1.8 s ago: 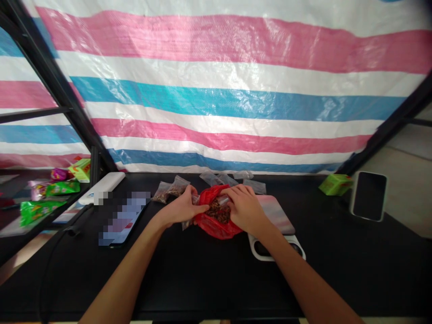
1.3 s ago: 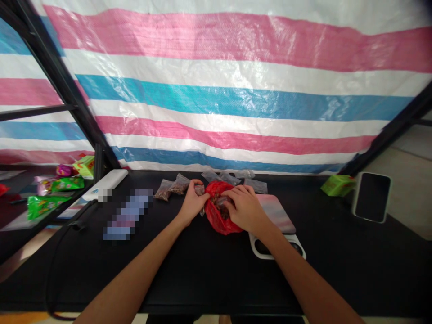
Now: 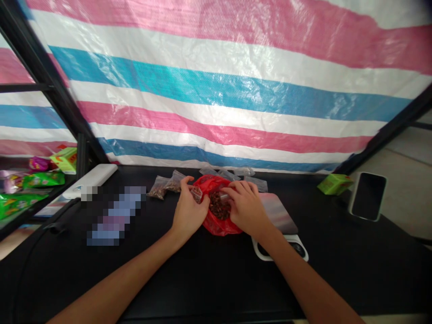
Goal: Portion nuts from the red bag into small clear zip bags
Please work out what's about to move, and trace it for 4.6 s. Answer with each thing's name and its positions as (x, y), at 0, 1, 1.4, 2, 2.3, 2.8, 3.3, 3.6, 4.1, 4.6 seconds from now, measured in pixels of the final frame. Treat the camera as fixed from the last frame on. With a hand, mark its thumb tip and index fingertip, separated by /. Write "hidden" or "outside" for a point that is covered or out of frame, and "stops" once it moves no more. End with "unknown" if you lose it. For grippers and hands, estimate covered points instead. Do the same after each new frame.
small clear zip bag: (196, 193) (191, 185) (213, 202) (266, 210) (267, 211) (265, 209) (256, 203) (250, 198) (229, 204) (263, 203)
left hand: (205, 196)/(194, 179) (199, 185)/(193, 170) (218, 211)/(214, 184) (219, 202)/(217, 211) (205, 190)/(206, 195) (197, 185)/(199, 192) (203, 192)/(202, 200) stops
right hand: (231, 202)/(220, 191) (218, 202)/(214, 184) (227, 197)/(223, 196) (263, 194)/(254, 197) (266, 182)/(255, 182) (258, 207)/(250, 186) unknown

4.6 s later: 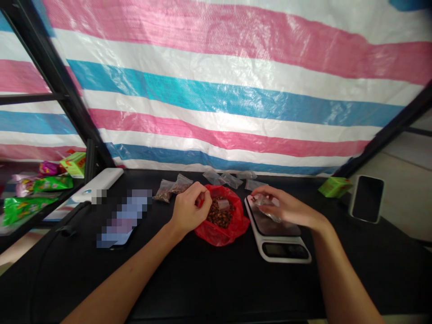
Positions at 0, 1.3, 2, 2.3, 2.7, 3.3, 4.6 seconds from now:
small clear zip bag: (267, 205) (260, 202) (258, 202) (268, 203) (267, 204) (243, 201) (216, 200)
left hand: (207, 193)/(206, 200) (207, 193)/(206, 201) (208, 193)/(206, 201) (208, 193)/(207, 201) (209, 194)/(207, 202) (231, 216)/(229, 195) (224, 202)/(225, 194)
right hand: (257, 206)/(251, 196) (256, 184)/(251, 198) (254, 190)/(250, 197) (258, 209)/(252, 191) (260, 211)/(255, 194) (244, 193)/(254, 195) (234, 200)/(225, 191)

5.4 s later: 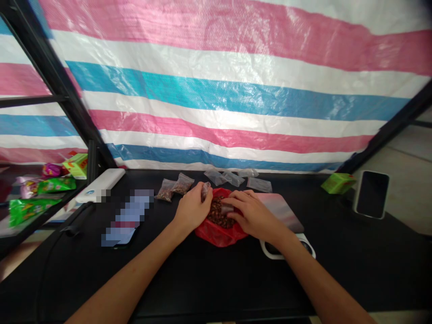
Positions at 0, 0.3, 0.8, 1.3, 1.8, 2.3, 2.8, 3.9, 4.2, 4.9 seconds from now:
small clear zip bag: (205, 190) (203, 193) (204, 191) (216, 201) (216, 203) (210, 194) (216, 196) (269, 204) stops
small clear plastic scoop cup: (227, 208) (225, 206) (228, 205) (226, 195) (227, 196) (225, 203) (228, 205) stops
left hand: (210, 189)/(209, 193) (213, 186)/(214, 195) (213, 186)/(215, 190) (223, 205)/(224, 192) (227, 206)/(225, 192) (213, 179)/(213, 179) (214, 181)/(219, 181) (196, 176)/(202, 179) stops
right hand: (229, 212)/(219, 204) (227, 209)/(218, 200) (227, 211)/(221, 201) (231, 202)/(224, 189) (233, 202)/(225, 188) (224, 210)/(223, 199) (224, 210)/(221, 199) (273, 199)/(267, 198) (283, 190)/(275, 186) (276, 196)/(265, 193)

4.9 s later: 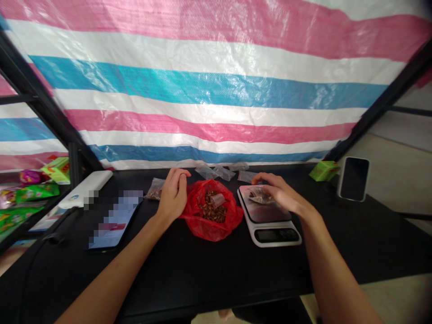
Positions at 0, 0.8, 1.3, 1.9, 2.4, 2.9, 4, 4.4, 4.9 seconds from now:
small clear zip bag: (261, 196) (202, 179) (200, 187) (201, 188) (203, 190) (205, 192) (180, 183) (183, 185) (183, 180)
small clear zip bag: (223, 173) (223, 173) (223, 173) (223, 173) (223, 173) (223, 173) (222, 173) (223, 173) (223, 163)
left hand: (184, 175)/(191, 178) (200, 182)/(200, 174) (195, 179)/(200, 178) (196, 180)/(200, 180) (200, 183)/(202, 183) (204, 185)/(206, 186) (177, 179)/(177, 173) (181, 186)/(182, 184) (184, 177)/(185, 176)
right hand: (265, 188)/(254, 186) (206, 186)/(204, 172) (209, 180)/(207, 180) (208, 182)/(207, 183) (208, 183)/(208, 184) (208, 184)/(207, 186) (234, 177)/(225, 175) (225, 179)/(226, 181) (229, 169)/(226, 167)

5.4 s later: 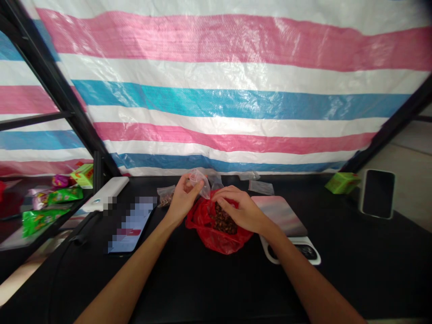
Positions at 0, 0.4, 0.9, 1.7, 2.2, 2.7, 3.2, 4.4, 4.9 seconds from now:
small clear zip bag: (199, 182) (205, 188) (229, 217) (206, 190) (203, 191) (203, 193) (207, 193) (205, 193) (204, 191)
small clear plastic scoop cup: (229, 207) (229, 205) (238, 197) (235, 208) (232, 205) (231, 213) (231, 212) (230, 206) (228, 201)
red plastic bag of nuts: (221, 223) (221, 223) (231, 210) (231, 212) (228, 214) (222, 220) stops
left hand: (204, 180)/(200, 176) (205, 192)/(204, 179) (230, 231)/(236, 205) (206, 194)/(212, 190) (216, 202)/(212, 195) (210, 204)/(213, 197) (217, 206)/(220, 197) (217, 204)/(216, 201) (213, 193)/(213, 190)
right hand: (220, 200)/(212, 202) (238, 208)/(226, 203) (244, 200)/(236, 194) (243, 211)/(233, 209) (236, 210)/(227, 206) (243, 215)/(230, 213) (237, 220)/(231, 215) (229, 212)/(228, 206) (230, 207)/(228, 201)

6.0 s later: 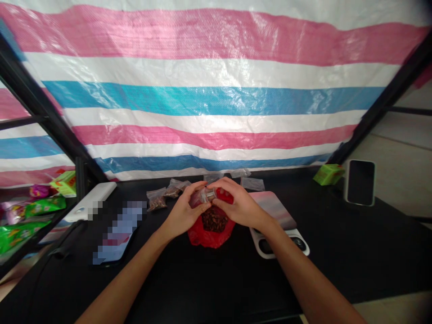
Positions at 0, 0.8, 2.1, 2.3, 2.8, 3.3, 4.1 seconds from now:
small clear zip bag: (199, 197) (200, 201) (190, 198) (189, 197) (189, 195) (189, 197) (196, 196)
small clear plastic scoop cup: (209, 194) (205, 197) (218, 211) (218, 208) (217, 208) (220, 205) (216, 193)
left hand: (211, 204)/(207, 184) (212, 202)/(209, 197) (204, 206)/(203, 204) (204, 205)/(203, 205) (205, 202)/(205, 201) (206, 200)/(206, 199) (201, 198)/(200, 195)
right hand: (216, 199)/(207, 189) (212, 200)/(207, 191) (226, 214)/(218, 210) (224, 213)/(218, 208) (222, 213)/(212, 208) (224, 212)/(219, 207) (220, 200)/(217, 191)

